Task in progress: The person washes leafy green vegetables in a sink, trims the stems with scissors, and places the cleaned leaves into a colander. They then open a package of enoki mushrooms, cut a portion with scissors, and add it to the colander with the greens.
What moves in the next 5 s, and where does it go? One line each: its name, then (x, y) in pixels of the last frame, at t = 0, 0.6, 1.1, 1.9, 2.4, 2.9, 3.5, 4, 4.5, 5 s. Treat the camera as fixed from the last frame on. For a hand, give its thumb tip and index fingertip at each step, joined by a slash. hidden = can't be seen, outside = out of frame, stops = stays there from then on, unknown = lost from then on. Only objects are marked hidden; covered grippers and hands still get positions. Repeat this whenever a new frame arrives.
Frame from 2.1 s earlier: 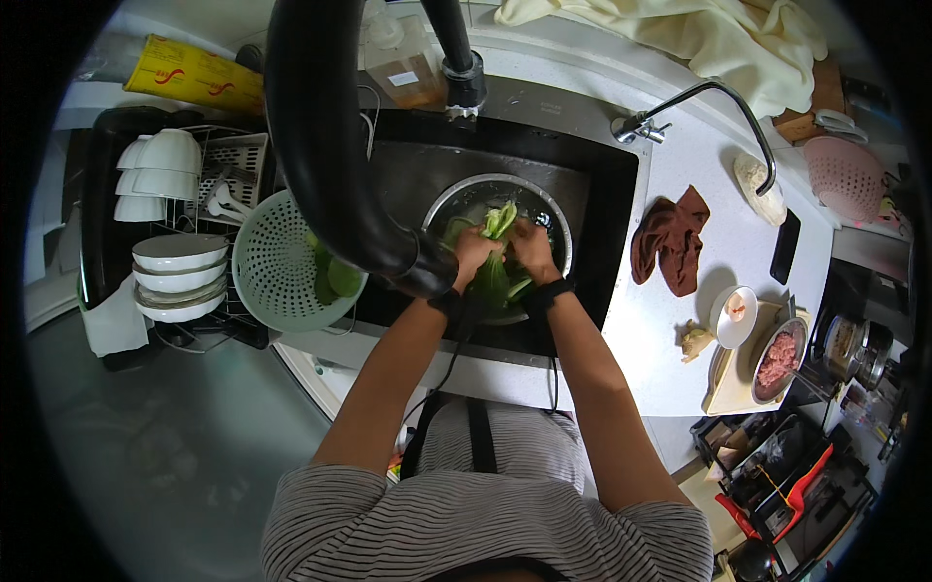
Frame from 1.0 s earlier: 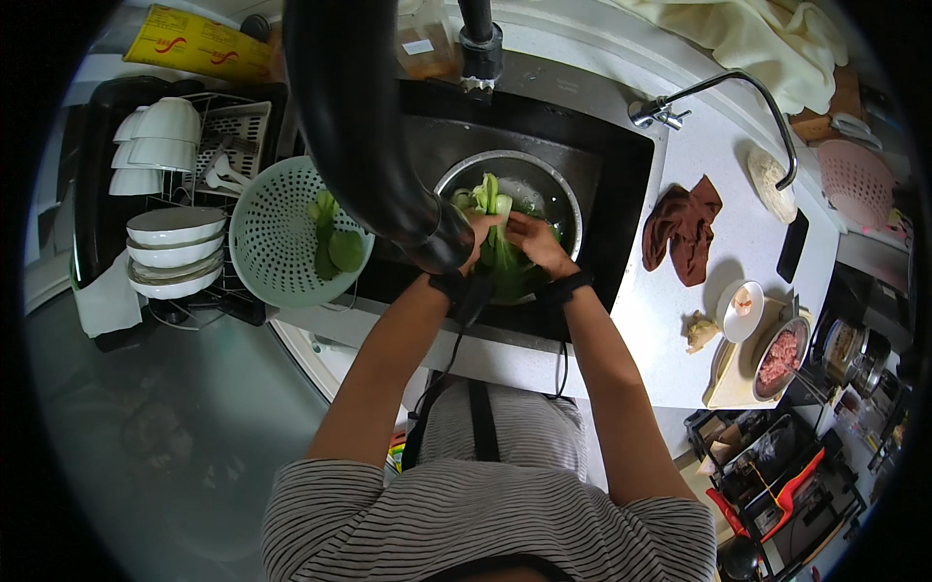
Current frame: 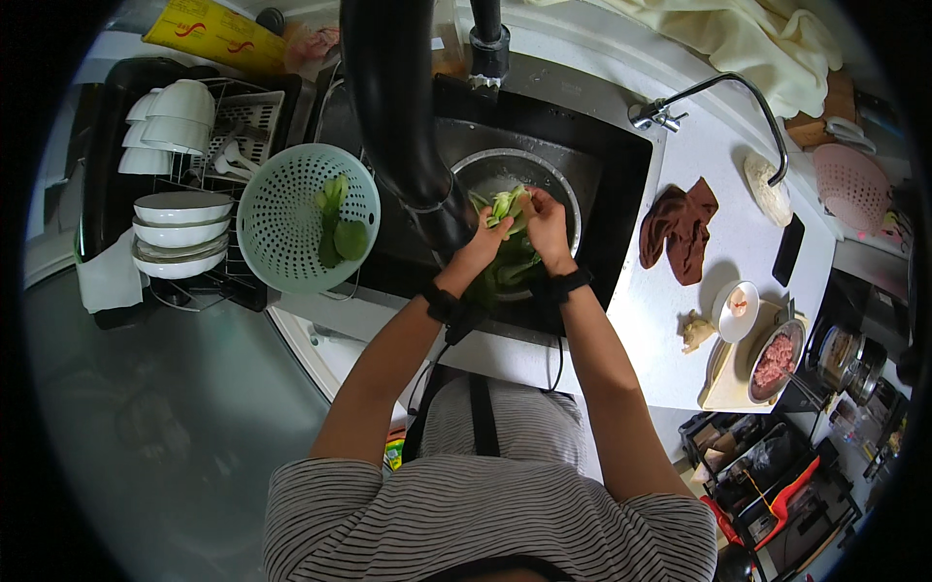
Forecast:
bunch of bok choy leaves: (504, 228) (496, 232) (498, 235) (490, 233) (492, 233) (501, 225) (510, 234) (441, 231) (343, 219) (343, 219)
left hand: (510, 218)/(502, 215) (501, 223)/(497, 225) (496, 220)/(491, 226) (506, 222)/(504, 230) (503, 218)/(503, 227) (513, 201)/(507, 212) (512, 220)/(500, 206) (461, 223)/(464, 219) (474, 227)/(477, 225) (459, 222)/(482, 224)
right hand: (522, 196)/(518, 189) (517, 202)/(520, 212) (512, 222)/(518, 214) (518, 213)/(514, 203) (525, 196)/(515, 204) (516, 212)/(511, 229) (515, 201)/(515, 207) (482, 190)/(475, 193) (466, 201)/(470, 189) (491, 213)/(490, 213)

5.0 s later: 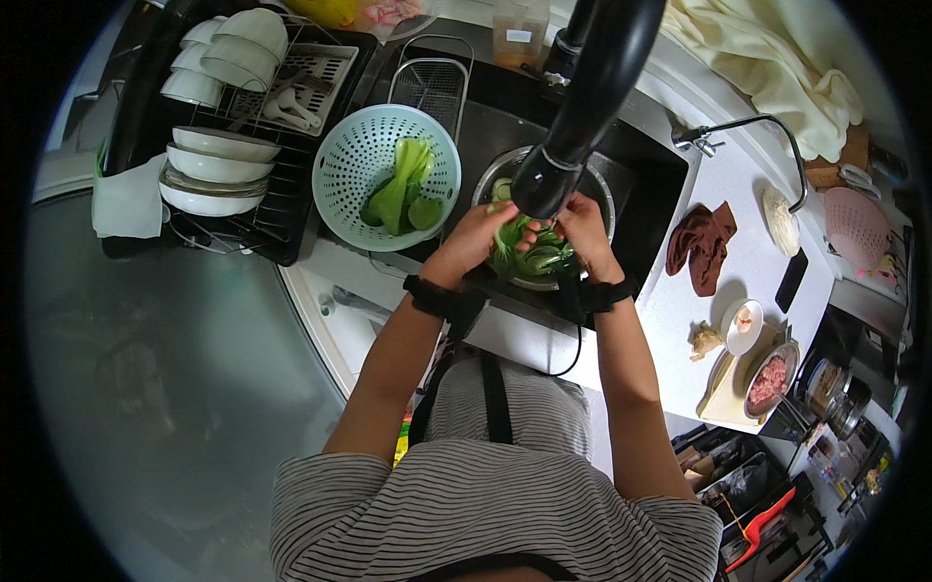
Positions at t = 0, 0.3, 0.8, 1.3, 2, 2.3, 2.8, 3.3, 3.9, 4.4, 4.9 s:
small bok choy heart: hidden hidden (579, 235) (584, 256) (570, 246) (583, 259) (546, 223) (500, 224) (534, 219) (529, 225) (537, 233)
left hand: (516, 204)/(535, 210) (518, 196)/(535, 198) (482, 172)/(490, 166) (535, 195)/(521, 185) (550, 193)/(556, 181) (385, 160)/(353, 135) (548, 229)/(545, 207) (514, 225)/(509, 209) (539, 224)/(539, 233) (536, 228)/(539, 234) (543, 233)/(545, 238)
right hand: (545, 201)/(543, 202) (574, 205)/(567, 212) (608, 218)/(600, 224) (616, 242)/(609, 248) (600, 255)/(600, 249) (599, 262)/(598, 255) (641, 256)/(641, 223) (833, 187)/(828, 183) (863, 182)/(861, 176) (862, 185)/(860, 176) (852, 169)/(854, 167)

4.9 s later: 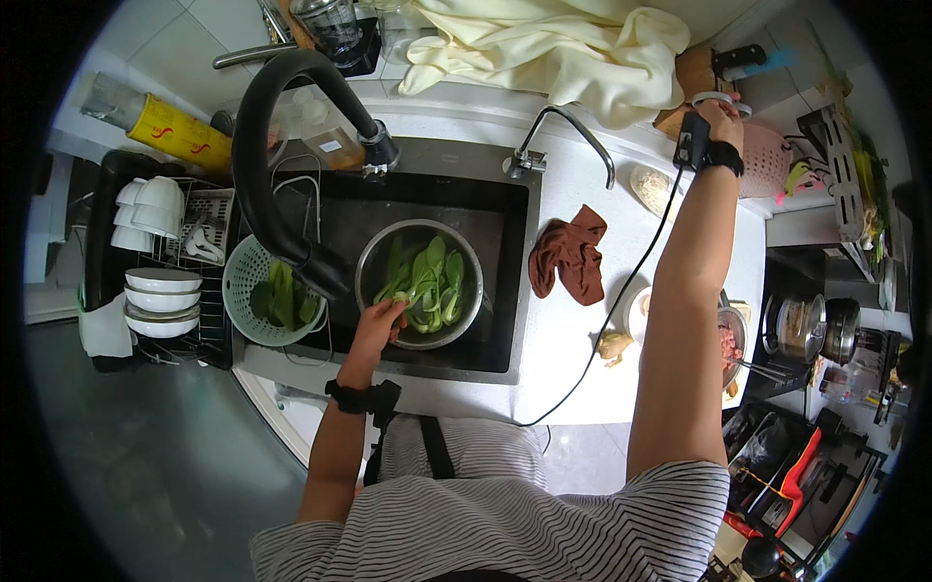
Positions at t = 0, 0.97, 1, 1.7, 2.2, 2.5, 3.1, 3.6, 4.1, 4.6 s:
grey-handled kitchen scissors: (714, 105) (568, 340) (556, 350) (557, 386) (566, 382) (570, 377) (578, 367) (565, 359) (548, 347) (552, 343)
small bok choy heart: (399, 301) (437, 298) (442, 298) (519, 339) (531, 334) (534, 333) (500, 319) (466, 306) (435, 295) (416, 291)
left hand: (402, 300)/(410, 303) (437, 305)/(442, 299) (441, 308)/(444, 301) (524, 346)/(524, 339) (535, 343)/(535, 339) (539, 342)/(541, 339) (502, 322)/(505, 316) (425, 288)/(423, 292) (436, 297)/(437, 291) (413, 289)/(418, 281)
right hand: (723, 103)/(724, 99) (561, 369)/(576, 323) (547, 378)/(562, 334) (542, 400)/(551, 376) (555, 400)/(561, 373) (558, 392)/(567, 370) (574, 369)/(568, 375) (543, 373)/(570, 359) (545, 363)/(560, 334) (419, 287)/(421, 283)

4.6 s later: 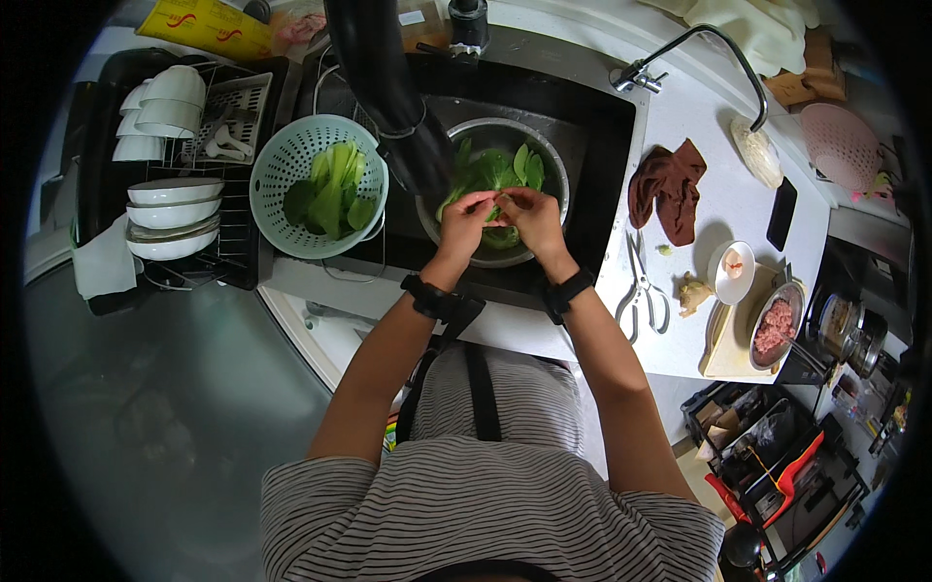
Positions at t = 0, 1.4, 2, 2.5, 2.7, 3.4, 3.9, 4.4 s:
small bok choy heart: (495, 201) hidden hidden (491, 182) (482, 188) hidden hidden hidden
head of bok choy: hidden hidden hidden hidden hidden (518, 208) (496, 198) (486, 204)
left hand: (493, 198)/(497, 189) (477, 202)/(473, 206) (471, 198)/(472, 193) (493, 188)/(499, 176) (485, 194)/(490, 177) (412, 186)/(393, 157) (503, 212)/(491, 175) (493, 204)/(482, 180)
right hand: (501, 196)/(501, 191) (484, 201)/(488, 207) (495, 203)/(500, 204) (503, 183)/(500, 180) (499, 182)/(492, 180) (516, 215)/(522, 215) (521, 193)/(514, 205) (501, 212)/(492, 183)

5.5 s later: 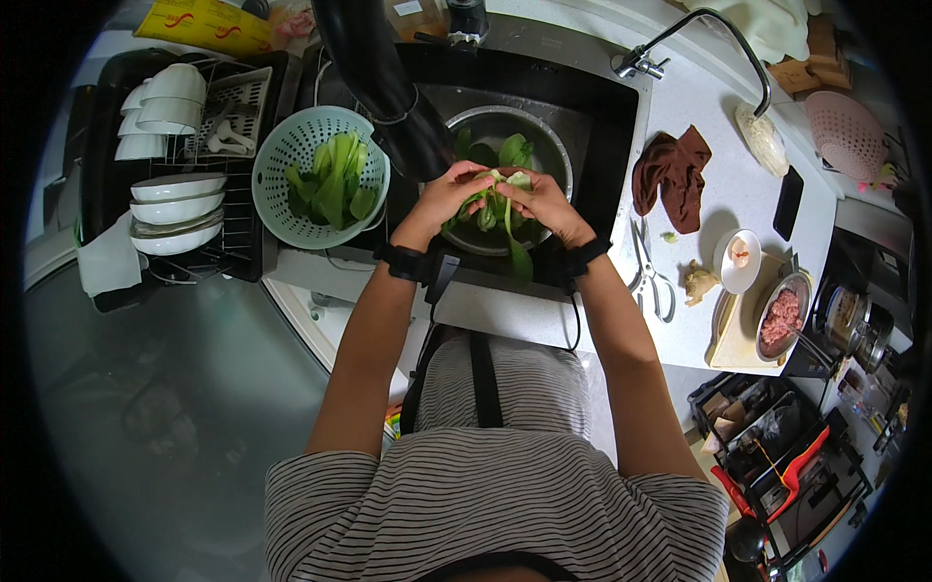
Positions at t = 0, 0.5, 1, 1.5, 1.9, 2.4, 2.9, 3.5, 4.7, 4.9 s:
grey-handled kitchen scissors: (647, 271) (647, 271) (647, 271) (647, 271) (647, 271) (647, 271) (647, 271) (647, 271) (648, 305) (652, 301)
head of bok choy: (497, 199) (493, 190) (506, 195) (557, 184) (512, 191) (518, 205) (504, 212) (340, 181) stops
small pale bok choy core: hidden hidden hidden hidden hidden hidden (412, 225) (475, 217) (636, 231) (637, 237)
left hand: (489, 178)/(491, 176) (471, 155)/(482, 153) (496, 175)/(498, 171) (452, 173)/(457, 172) (475, 195)/(462, 170) (495, 190)/(501, 174) (407, 217)/(417, 205) (480, 221)/(481, 207) (643, 235)/(641, 229) (646, 242)/(644, 237)
right hand: (498, 192)/(493, 178) (497, 172)/(494, 161) (510, 183)/(503, 175) (549, 164)/(539, 159) (515, 181)/(519, 170) (508, 197)/(503, 196) (503, 179)/(491, 177) (580, 253)/(581, 234) (637, 316)/(639, 298) (640, 311)/(643, 291)

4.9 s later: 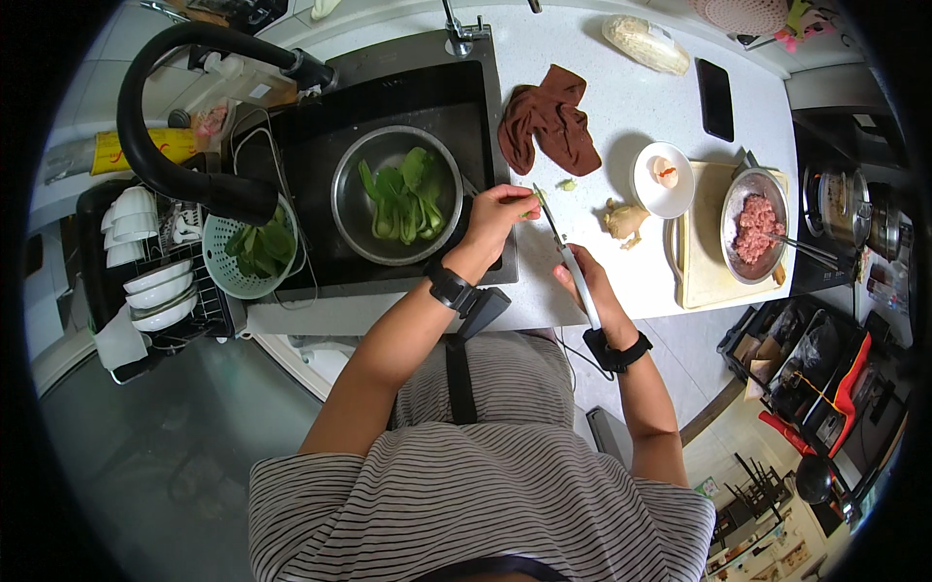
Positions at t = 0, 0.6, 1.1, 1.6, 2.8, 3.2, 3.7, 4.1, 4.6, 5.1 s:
grey-handled kitchen scissors: (568, 258) (578, 262) (570, 234) (550, 232) stops
small pale bok choy core: (524, 198) (536, 205) (261, 237) hidden hidden hidden hidden hidden hidden hidden
head of bok choy: (425, 198) (425, 198) (425, 198) (433, 186) (383, 193) (370, 204) (383, 214) (394, 216) (391, 214) (382, 207)
left hand: (534, 199)/(535, 195) (540, 205)/(540, 203) (276, 228)/(269, 222) (338, 223)/(330, 210) (397, 197)/(388, 172) (378, 186)/(378, 171) (390, 193)/(389, 183) (397, 203)/(391, 189) (377, 205)/(387, 200) (366, 188)/(380, 170)
right hand: (550, 271)/(562, 251) (560, 273)/(574, 266) (582, 263)/(596, 232) (438, 221)/(445, 206) (404, 186)/(393, 173) (413, 169)/(403, 164) (397, 190)/(393, 180) (391, 201)/(397, 198) (404, 197)/(396, 194) (381, 195)/(381, 186)

